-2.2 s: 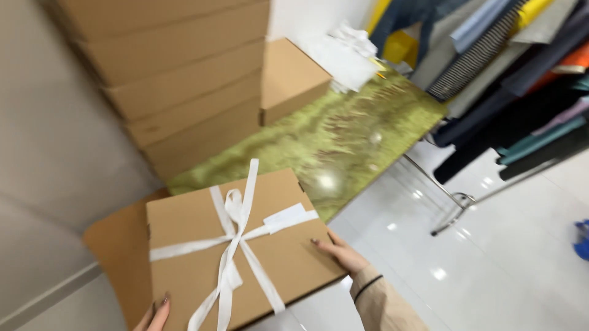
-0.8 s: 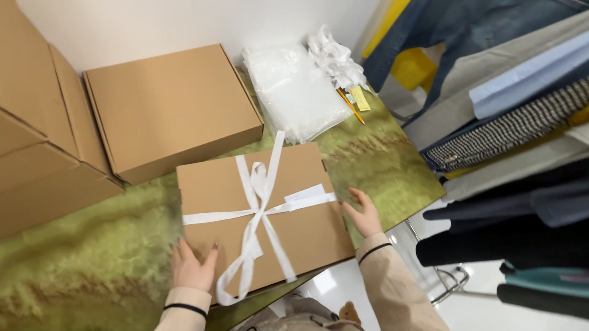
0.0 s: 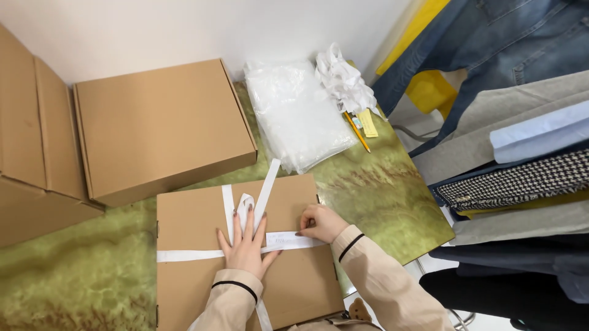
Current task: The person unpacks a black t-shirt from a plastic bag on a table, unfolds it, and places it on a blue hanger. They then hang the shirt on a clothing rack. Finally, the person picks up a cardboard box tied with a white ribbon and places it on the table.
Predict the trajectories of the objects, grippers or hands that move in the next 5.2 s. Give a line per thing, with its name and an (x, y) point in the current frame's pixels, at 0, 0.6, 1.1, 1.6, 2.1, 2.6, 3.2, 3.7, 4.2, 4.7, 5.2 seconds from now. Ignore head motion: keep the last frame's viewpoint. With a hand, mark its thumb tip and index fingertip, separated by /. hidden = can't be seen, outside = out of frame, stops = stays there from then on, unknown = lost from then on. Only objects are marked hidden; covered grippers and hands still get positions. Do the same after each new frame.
white ribbon: (245, 210) (245, 210) (245, 210) (245, 210) (251, 234) (246, 247) (244, 249) (238, 257) stops
white paper tag: (286, 241) (356, 142) (358, 128) (369, 131) stops
left hand: (280, 248)/(265, 215) (282, 248)/(258, 214) (279, 237)/(262, 209) (279, 235)/(262, 208) (257, 238)/(239, 219) (248, 259)/(231, 251) (241, 262)/(234, 265) (226, 259)/(215, 257) (199, 251)/(178, 247) stops
right hand: (298, 234)/(305, 230) (367, 146)/(368, 148) (365, 130)/(369, 133) (377, 131)/(380, 137) (328, 172)/(325, 166) (262, 208)/(269, 204) (270, 190)/(262, 174) (250, 156)/(259, 142) (224, 146)/(233, 147) (230, 142)/(233, 144) (232, 131)/(236, 132)

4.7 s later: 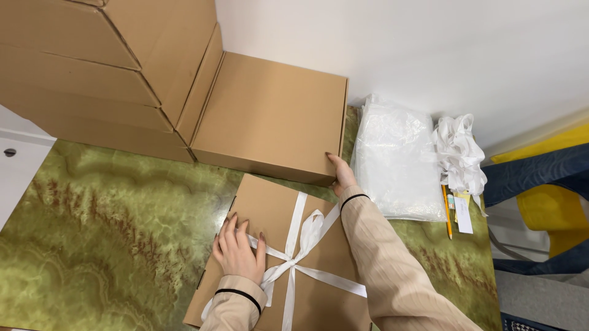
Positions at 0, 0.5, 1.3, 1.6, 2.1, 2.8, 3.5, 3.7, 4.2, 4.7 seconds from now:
plain cardboard box: (272, 114) (282, 116) (305, 121) (311, 144) (308, 199) outside hidden hidden hidden hidden
left hand: (261, 237)/(247, 224) (260, 237)/(247, 223) (179, 192)/(174, 179) (193, 182)/(198, 167) (165, 235)/(180, 204) outside unknown
right hand: (329, 154)/(329, 155) (341, 146)/(341, 148) (388, 179)/(385, 176) (404, 210)/(398, 204) (415, 280)/(406, 264) outside unknown

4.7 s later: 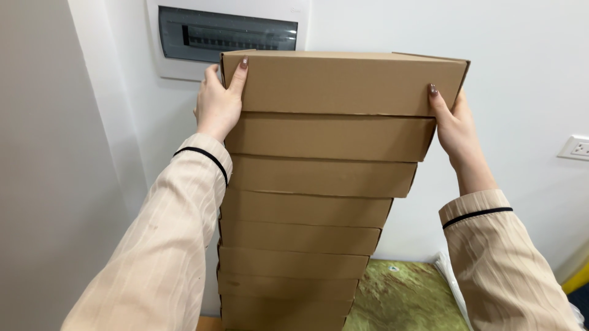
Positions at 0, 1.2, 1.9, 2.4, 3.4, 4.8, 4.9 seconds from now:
left hand: (243, 61)/(219, 68) outside outside outside outside outside outside
right hand: (435, 89)/(436, 81) outside outside outside outside outside outside

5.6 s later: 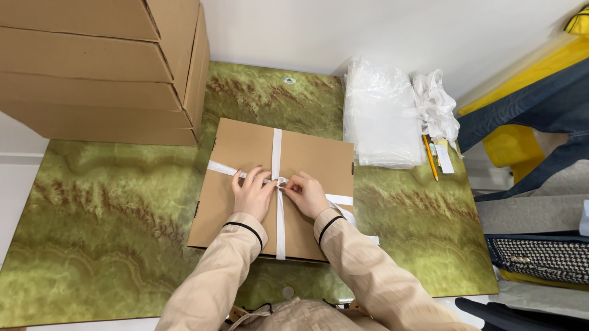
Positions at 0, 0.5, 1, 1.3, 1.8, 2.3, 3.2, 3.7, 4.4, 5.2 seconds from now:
right hand: (285, 192)/(288, 190) (285, 192)/(291, 198) (280, 196)/(287, 202) (280, 200)/(284, 203) (286, 195)/(288, 189) (281, 194)/(282, 192) (283, 196)/(283, 192) (285, 197)/(285, 195) (285, 194)/(286, 197) (290, 200)/(292, 205)

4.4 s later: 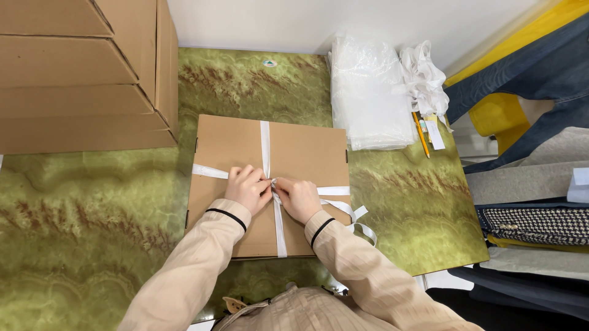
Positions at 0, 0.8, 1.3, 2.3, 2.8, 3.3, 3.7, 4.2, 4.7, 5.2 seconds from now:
left hand: (268, 185)/(270, 184) (264, 182)/(265, 181) (268, 186)/(268, 182) (267, 188)/(264, 182) (264, 184)/(265, 184) (263, 182)/(264, 181) (262, 182)/(263, 182) (262, 182)/(263, 182) (261, 187)/(256, 183) (266, 185)/(262, 179)
right hand: (279, 191)/(280, 194) (285, 196)/(288, 202) (281, 193)/(281, 186) (278, 193)/(280, 189) (278, 193)/(281, 188) (278, 188)/(279, 184) (273, 185)/(270, 181) (272, 186)/(269, 182) (272, 185)/(271, 182) (276, 183)/(275, 180)

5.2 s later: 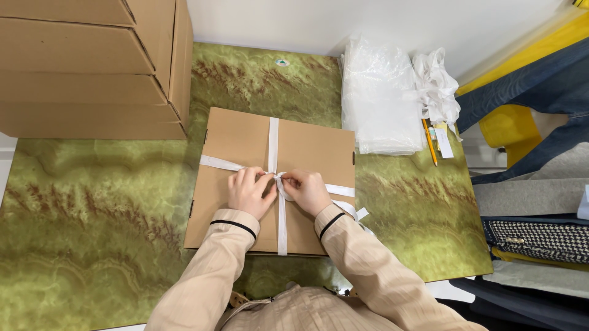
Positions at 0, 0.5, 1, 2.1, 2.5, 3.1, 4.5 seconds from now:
white ribbon: (278, 177) (281, 180) (287, 181) (287, 180) (291, 182) (289, 181) (282, 183)
left hand: (274, 184)/(271, 178) (273, 181)/(271, 183) (280, 184)/(281, 180) (254, 188)/(252, 181) (280, 182)/(278, 181) (281, 194)/(262, 170) (266, 199)/(255, 180)
right hand: (284, 183)/(283, 180) (289, 183)/(288, 179) (295, 185)/(293, 180) (307, 186)/(305, 182) (306, 186)/(304, 182) (306, 185)/(304, 182) (299, 192)/(304, 179)

